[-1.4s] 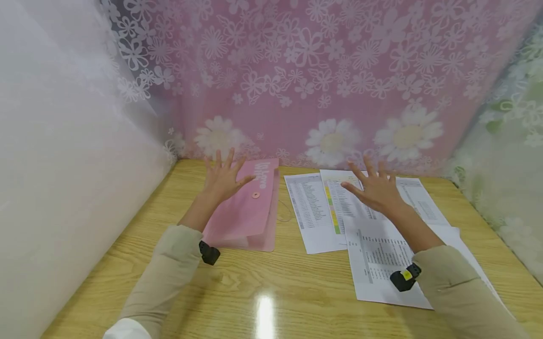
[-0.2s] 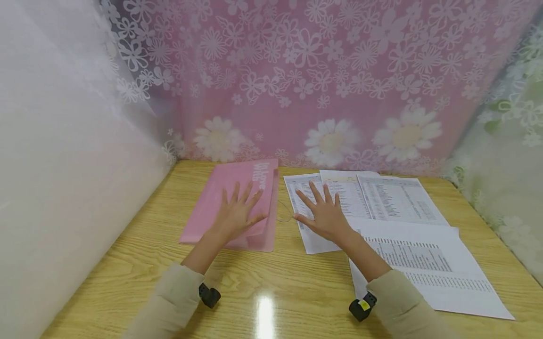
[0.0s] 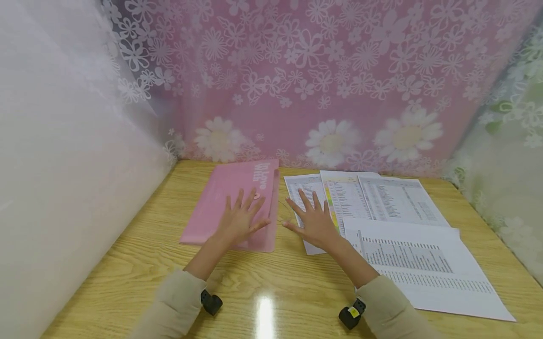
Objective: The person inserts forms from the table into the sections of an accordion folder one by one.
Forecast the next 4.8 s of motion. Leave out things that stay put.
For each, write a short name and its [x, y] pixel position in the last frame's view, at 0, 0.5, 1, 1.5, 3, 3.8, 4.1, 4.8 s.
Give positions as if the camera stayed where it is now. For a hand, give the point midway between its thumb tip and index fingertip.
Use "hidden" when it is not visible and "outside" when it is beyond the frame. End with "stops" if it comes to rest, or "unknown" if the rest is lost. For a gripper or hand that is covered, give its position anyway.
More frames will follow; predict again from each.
right hand: [292, 210] [278, 223] [275, 232] [276, 233] [275, 232] [276, 228] [277, 224] [347, 215]

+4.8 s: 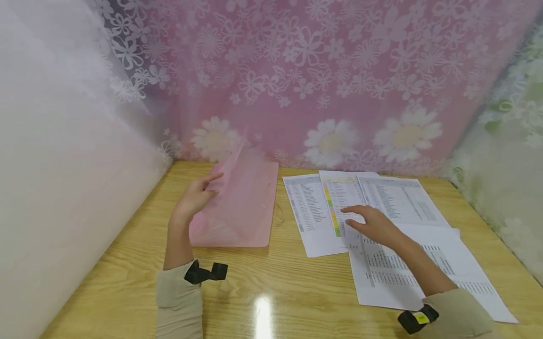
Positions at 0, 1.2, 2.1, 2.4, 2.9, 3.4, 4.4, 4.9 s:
white form with long printed list: [416, 266] [410, 260] [377, 239] [366, 227] [354, 219] [343, 210] [318, 191] [303, 187]
right hand: [348, 216] [409, 225] [402, 221] [396, 218] [388, 210] [381, 202] [357, 184] [342, 178]

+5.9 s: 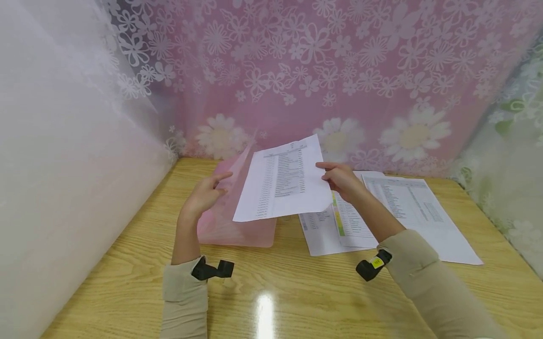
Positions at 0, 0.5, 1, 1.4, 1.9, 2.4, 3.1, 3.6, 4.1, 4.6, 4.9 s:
white form with long printed list: [283, 180] [274, 175] [265, 179] [259, 180] [258, 183] [256, 182] [252, 180] [247, 182] [245, 183] stops
right hand: [324, 170] [316, 166] [303, 169] [294, 171] [291, 172] [286, 185] [270, 187] [260, 192] [251, 196] [246, 198] [247, 199]

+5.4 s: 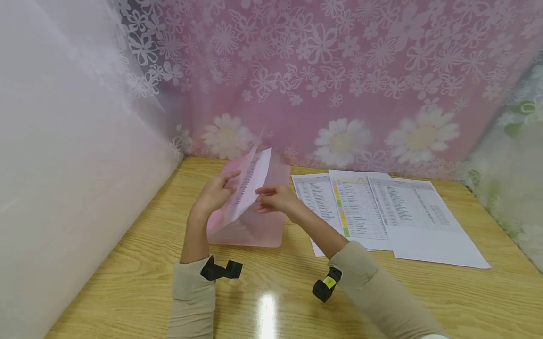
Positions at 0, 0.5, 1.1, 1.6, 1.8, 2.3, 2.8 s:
right hand: [262, 195] [294, 188] [351, 183] [403, 195] [424, 206] unknown

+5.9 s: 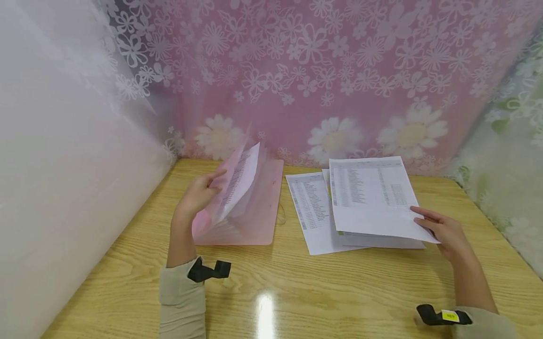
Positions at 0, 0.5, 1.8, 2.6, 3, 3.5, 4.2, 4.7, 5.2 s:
pink translucent accordion folder: [235, 203] [235, 203] [234, 203] [233, 205] [224, 205] stops
white form with gray table: [375, 198] [357, 192] [316, 184] [290, 177] [279, 179] [268, 182] [258, 185] [252, 188] [248, 192]
right hand: [414, 211] [398, 205] [359, 192] [333, 179] [318, 181] [301, 185] [284, 187] [272, 189] [260, 195]

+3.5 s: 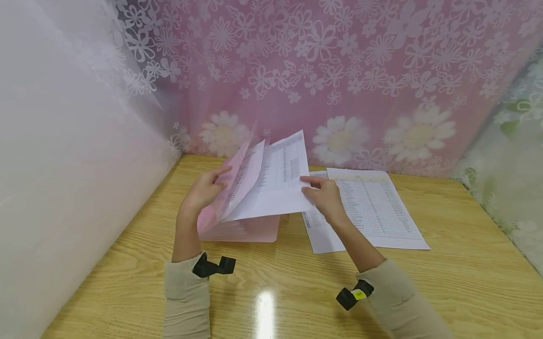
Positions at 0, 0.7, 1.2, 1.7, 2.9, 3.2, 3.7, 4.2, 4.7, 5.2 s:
pink translucent accordion folder: [227, 202] [226, 203] [226, 203] [227, 203] [231, 202] [234, 202] stops
white form with gray table: [275, 180] [264, 183] [258, 186] [254, 190] stops
right hand: [307, 183] [290, 186] [277, 187] [265, 193] [268, 194] [280, 189] [317, 188] [359, 192] [400, 205] [414, 216]

